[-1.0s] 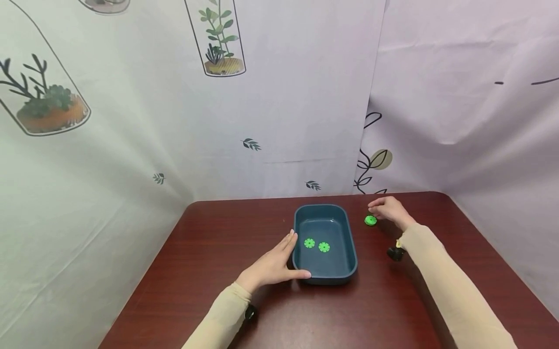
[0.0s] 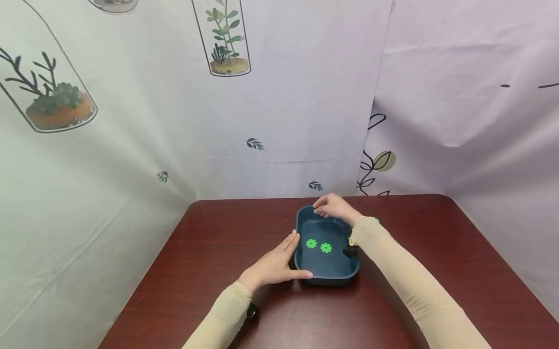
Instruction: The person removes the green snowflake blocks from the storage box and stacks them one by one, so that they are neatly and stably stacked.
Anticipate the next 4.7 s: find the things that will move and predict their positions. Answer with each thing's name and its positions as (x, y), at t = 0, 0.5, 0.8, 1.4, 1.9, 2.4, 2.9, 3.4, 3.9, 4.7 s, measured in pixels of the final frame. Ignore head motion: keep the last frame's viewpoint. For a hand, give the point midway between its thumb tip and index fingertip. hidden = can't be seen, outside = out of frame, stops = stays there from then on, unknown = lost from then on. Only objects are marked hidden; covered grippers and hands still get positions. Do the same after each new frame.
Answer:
green snowflake block: (311, 243) (311, 243) (311, 243) (310, 246) (309, 247) (310, 243) (310, 233) (316, 214) (331, 201) (368, 200)
right hand: (312, 211) (303, 232) (300, 240) (304, 249) (306, 249) (306, 243) (307, 234) (313, 215) (329, 202) (369, 199)

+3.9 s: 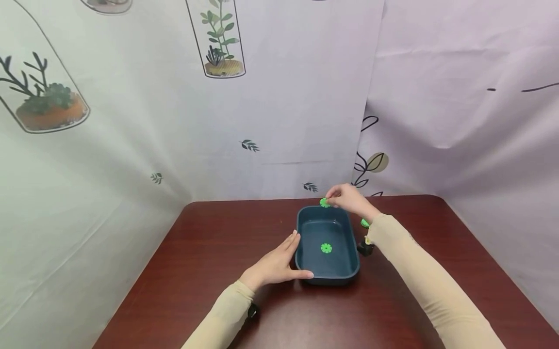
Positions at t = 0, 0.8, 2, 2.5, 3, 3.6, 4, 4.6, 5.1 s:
green snowflake block: (325, 202) (362, 201) (366, 219) stops
right hand: (324, 202) (363, 199) (370, 219) (370, 220) (368, 222) (369, 222) (372, 213) (342, 201) (321, 220)

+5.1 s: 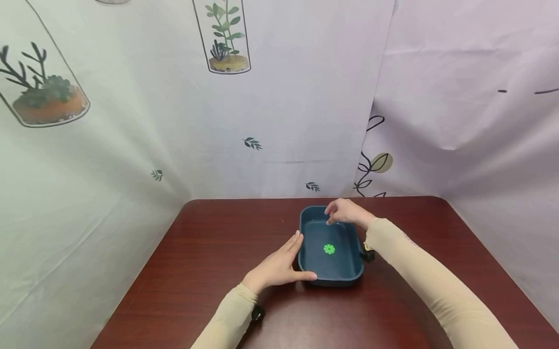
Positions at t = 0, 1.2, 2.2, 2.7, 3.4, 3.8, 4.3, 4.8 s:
green snowflake block: (329, 249) (329, 250) (324, 249) (318, 231) (338, 211) (360, 203) (372, 202) (373, 214)
right hand: (324, 221) (323, 250) (320, 250) (315, 231) (335, 210) (359, 202) (373, 200) (376, 213)

